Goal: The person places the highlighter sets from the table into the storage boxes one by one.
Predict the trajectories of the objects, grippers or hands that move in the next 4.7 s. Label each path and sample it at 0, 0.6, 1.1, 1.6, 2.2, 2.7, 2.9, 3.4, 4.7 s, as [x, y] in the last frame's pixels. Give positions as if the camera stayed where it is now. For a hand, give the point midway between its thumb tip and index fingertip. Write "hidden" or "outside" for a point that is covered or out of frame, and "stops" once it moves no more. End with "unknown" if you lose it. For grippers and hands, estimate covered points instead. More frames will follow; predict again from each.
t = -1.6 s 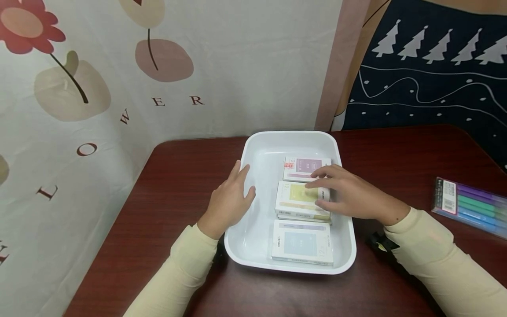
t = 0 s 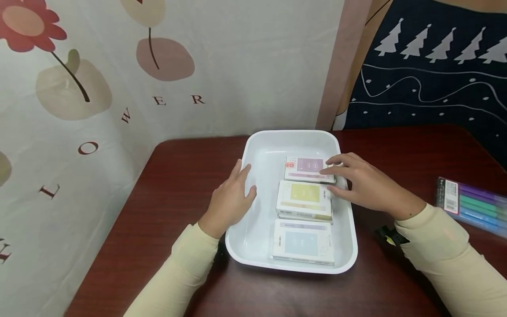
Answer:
clear pack of colored highlighters: [475, 207] [475, 207] [475, 207] [475, 207] [475, 207] [475, 207] [475, 207] [475, 207] [455, 201]
right hand: [318, 183] [325, 178] [331, 172] [336, 169] [356, 166] [378, 169] [384, 171] [408, 176] [431, 195]

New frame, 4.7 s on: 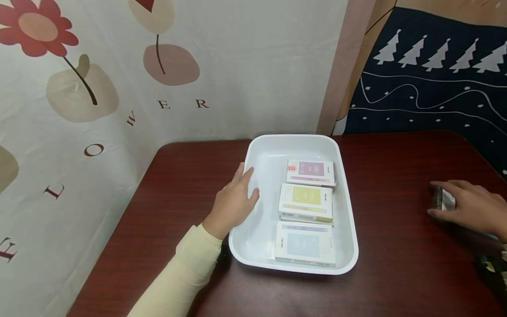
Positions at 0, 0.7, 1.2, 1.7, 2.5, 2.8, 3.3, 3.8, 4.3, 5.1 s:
clear pack of colored highlighters: [450, 201] hidden hidden [452, 204] [428, 201] [420, 198] [411, 195] [396, 193] [375, 189] [351, 185]

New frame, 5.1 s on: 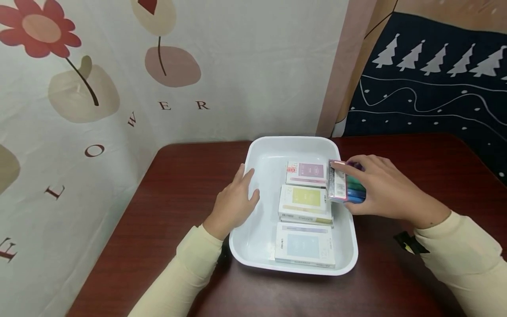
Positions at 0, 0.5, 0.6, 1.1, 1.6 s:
clear pack of colored highlighters: [353, 185] [336, 185] [333, 185] [317, 186] [308, 191]
right hand: [330, 185] [314, 185] [311, 186] [295, 187] [286, 193]

